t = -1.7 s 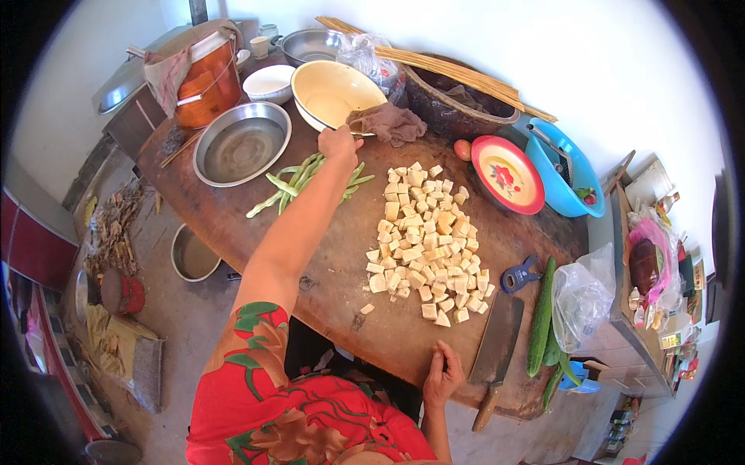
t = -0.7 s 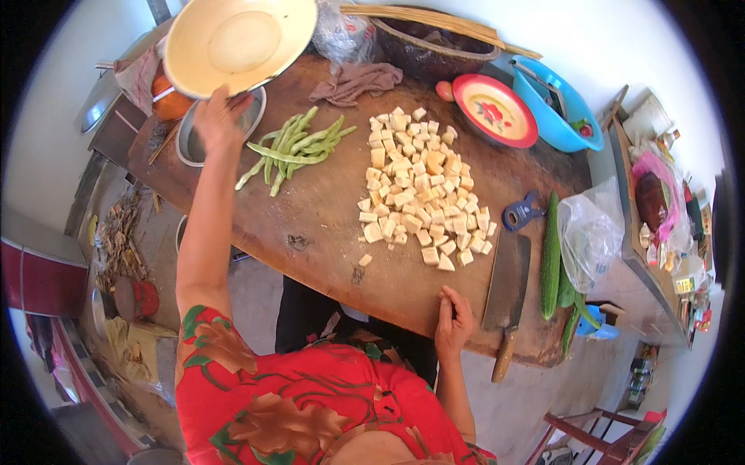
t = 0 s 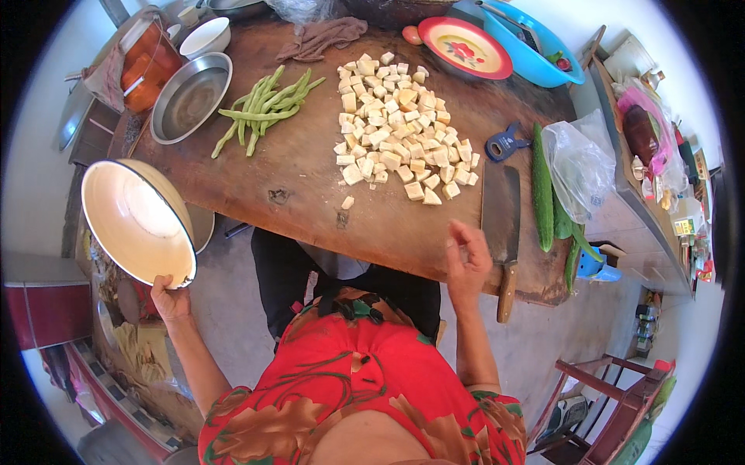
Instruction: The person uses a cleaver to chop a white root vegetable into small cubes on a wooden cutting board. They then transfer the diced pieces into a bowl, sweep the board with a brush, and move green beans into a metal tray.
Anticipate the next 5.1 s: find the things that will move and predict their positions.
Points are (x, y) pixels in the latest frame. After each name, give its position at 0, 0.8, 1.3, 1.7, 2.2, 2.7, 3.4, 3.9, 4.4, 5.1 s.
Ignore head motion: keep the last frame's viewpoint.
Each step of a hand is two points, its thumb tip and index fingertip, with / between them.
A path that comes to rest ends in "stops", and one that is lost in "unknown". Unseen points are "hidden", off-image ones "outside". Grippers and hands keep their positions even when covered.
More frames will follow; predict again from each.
yellow enamel bowl: (140, 223) (192, 257) (216, 259) (230, 270) (257, 260) (283, 259) (299, 254) (314, 257) (323, 259) (333, 264)
cleaver with wooden handle: (502, 230) (502, 229) (509, 195) (509, 163) (515, 142) (507, 148) (489, 160) stops
pile of diced white cubes: (400, 130) (400, 130) (400, 130) (400, 130) (400, 130) (400, 130) (400, 130) (391, 130) (383, 130) (358, 136)
left hand: (168, 275)/(160, 253) (206, 302)/(202, 287) (225, 305)/(223, 290) (237, 313)/(236, 300) (253, 305)/(256, 294) (269, 305)/(270, 289) (284, 289)/(286, 269) (298, 285)/(298, 266) (306, 281)/(303, 263) (308, 285)/(307, 258)
right hand: (453, 241)/(457, 221) (506, 269)/(516, 241) (511, 233)/(522, 209) (519, 197)/(527, 179) (530, 179)/(532, 161) (508, 174)/(513, 160) (480, 156)/(497, 140) (452, 147)/(460, 130) (426, 163)/(444, 146) (371, 211)/(390, 192)

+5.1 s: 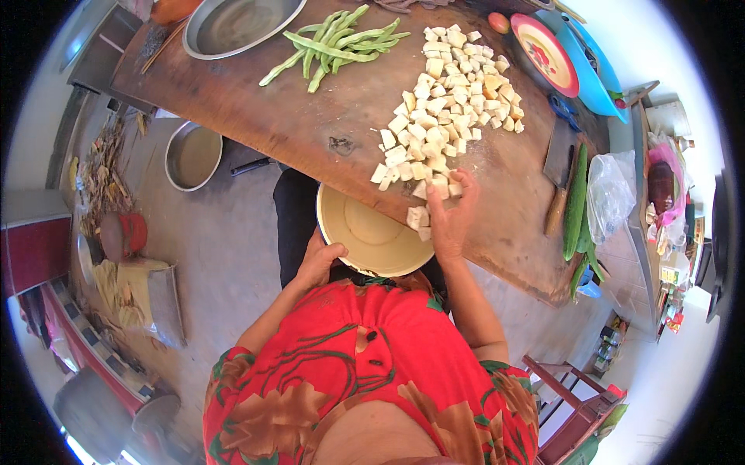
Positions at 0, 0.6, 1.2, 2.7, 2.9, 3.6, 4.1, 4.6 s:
pile of diced white cubes: (447, 110) (452, 109) (447, 106) (443, 109) (442, 111) (439, 119) (446, 99) (472, 85)
right hand: (434, 188)/(458, 174) (408, 219)/(423, 195) (431, 145)/(440, 131) (395, 131)/(402, 113) (393, 155)/(397, 135) (392, 190)/(394, 173) (368, 175)/(369, 139) (368, 215)/(359, 205)

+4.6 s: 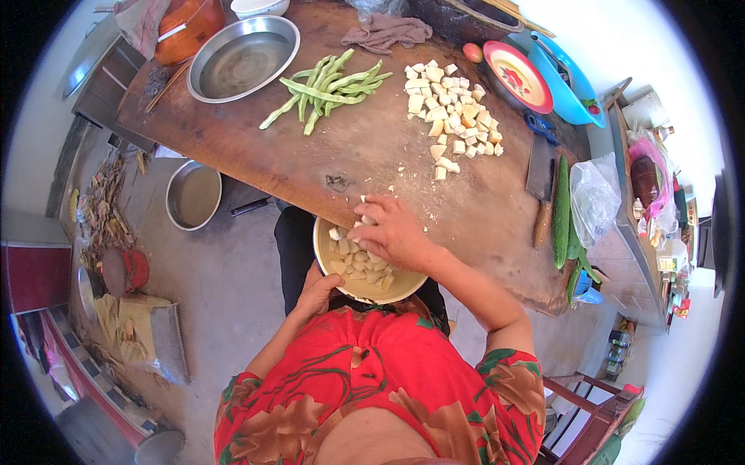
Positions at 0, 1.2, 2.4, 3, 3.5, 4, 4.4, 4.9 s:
pile of diced white cubes: (449, 116) (434, 134) (430, 121) (390, 216) (356, 254) (363, 261) stops
right hand: (365, 244)/(356, 236) (438, 177)/(444, 156) (426, 143)/(434, 116) (396, 202)/(391, 182) (368, 263)/(349, 247) (377, 246)/(361, 228) (472, 113)/(491, 95) (439, 80)/(445, 63)

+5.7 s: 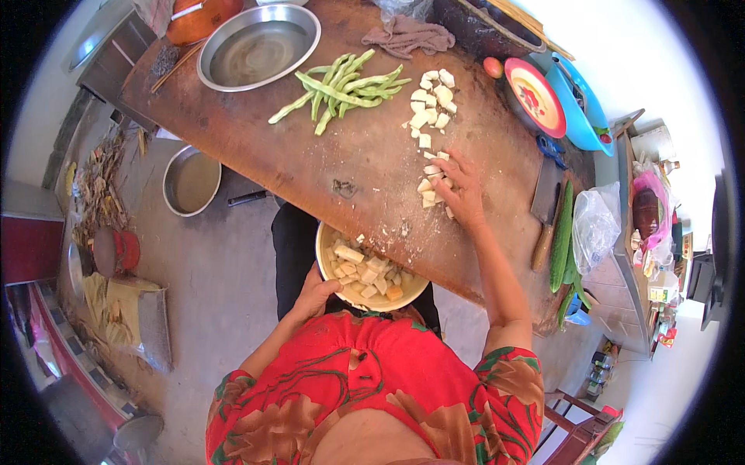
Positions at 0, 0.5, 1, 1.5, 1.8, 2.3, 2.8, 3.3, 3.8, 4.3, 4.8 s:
yellow enamel bowl: (370, 269) (370, 266) (364, 267) (361, 265) (360, 265) (362, 263) (363, 263) (359, 263) (359, 261) (346, 260) (336, 258)
pile of diced white cubes: (370, 270) (370, 264) (361, 268) (359, 267) (358, 267) (360, 261) (359, 258) (349, 262) (351, 265) (345, 263) (334, 259)
left hand: (341, 286)/(339, 252) (340, 287)/(338, 256) (335, 293)/(333, 255) (333, 290)/(329, 254) (333, 289)/(331, 254) (333, 287)/(331, 254) (334, 287)/(332, 253) (335, 288)/(332, 252) (333, 291)/(329, 256) (323, 290)/(320, 257) (311, 297)/(308, 264)
right hand: (435, 184)/(436, 162) (389, 245)/(383, 222) (412, 210)/(413, 179) (440, 85)/(449, 66) (420, 98)/(418, 86) (408, 164)/(407, 144) (392, 218)/(395, 194) (364, 272)/(350, 250) (378, 240)/(359, 226) (394, 266)/(376, 251) (424, 218)/(424, 195)

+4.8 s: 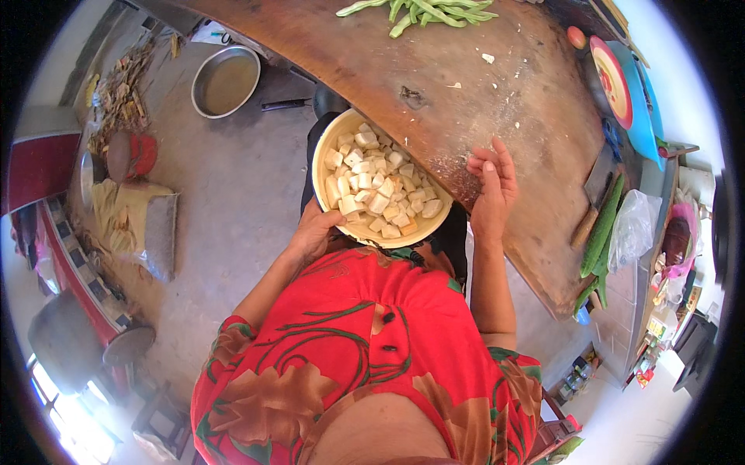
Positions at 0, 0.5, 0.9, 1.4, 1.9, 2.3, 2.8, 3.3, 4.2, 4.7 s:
yellow enamel bowl: (380, 181) (369, 176) (361, 172) (374, 176) (374, 174) (362, 169) (350, 165) (321, 161) (394, 101) (394, 83)
pile of diced white cubes: (377, 183) (367, 177) (358, 176) (372, 178) (372, 177) (362, 172) (348, 167) (323, 164) (395, 110) (394, 93)
left hand: (345, 219)/(346, 182) (336, 216)/(337, 185) (327, 216)/(328, 185) (334, 216)/(337, 183) (337, 212)/(338, 178) (327, 211)/(326, 183) (306, 208)/(308, 176) (279, 209)/(279, 179) (339, 165)/(339, 127) (346, 147)/(345, 123)
right hand: (488, 163)/(492, 139) (521, 165)/(519, 150) (410, 197)/(407, 157) (430, 147)/(439, 102) (418, 98)/(429, 61) (399, 89)/(405, 56) (506, 147)/(522, 123) (509, 144)/(526, 124) (506, 173)/(528, 150) (500, 178)/(522, 153)

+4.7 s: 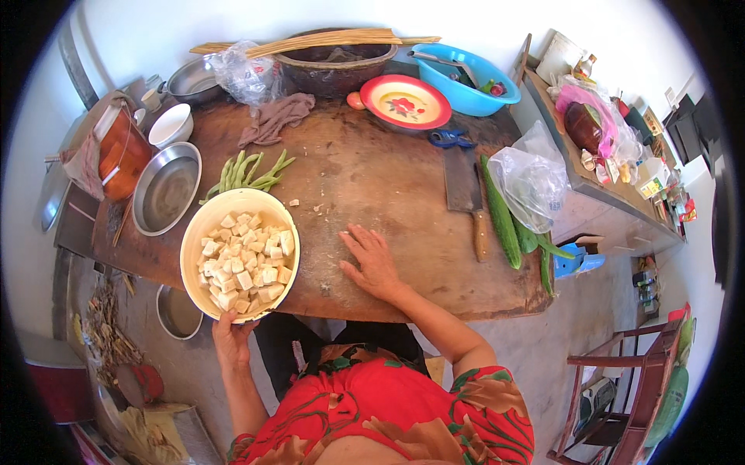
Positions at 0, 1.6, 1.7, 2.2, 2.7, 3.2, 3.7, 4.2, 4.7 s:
yellow enamel bowl: (240, 256) (231, 281) (232, 280) (236, 273) (242, 266) (244, 262) stops
pile of diced white cubes: (244, 262) (235, 283) (236, 283) (240, 277) (246, 271) (248, 266) stops
white hand brush with dark bristles: hidden (486, 89) (492, 90) (524, 56) (391, 158) (387, 196) (377, 166) (344, 160) (412, 168)
left hand: (232, 311)/(232, 298) (232, 333)/(229, 318) (231, 333)/(229, 317) (236, 327)/(236, 312) (241, 322)/(242, 308) (244, 315)/(238, 299) stops
right hand: (343, 264)/(344, 233) (500, 94)/(508, 89) (514, 90)/(522, 90) (558, 85)/(565, 86) (477, 193)/(479, 180) (436, 236)/(444, 213) (421, 210)/(411, 180) (392, 183)/(379, 162) (447, 209)/(442, 181)

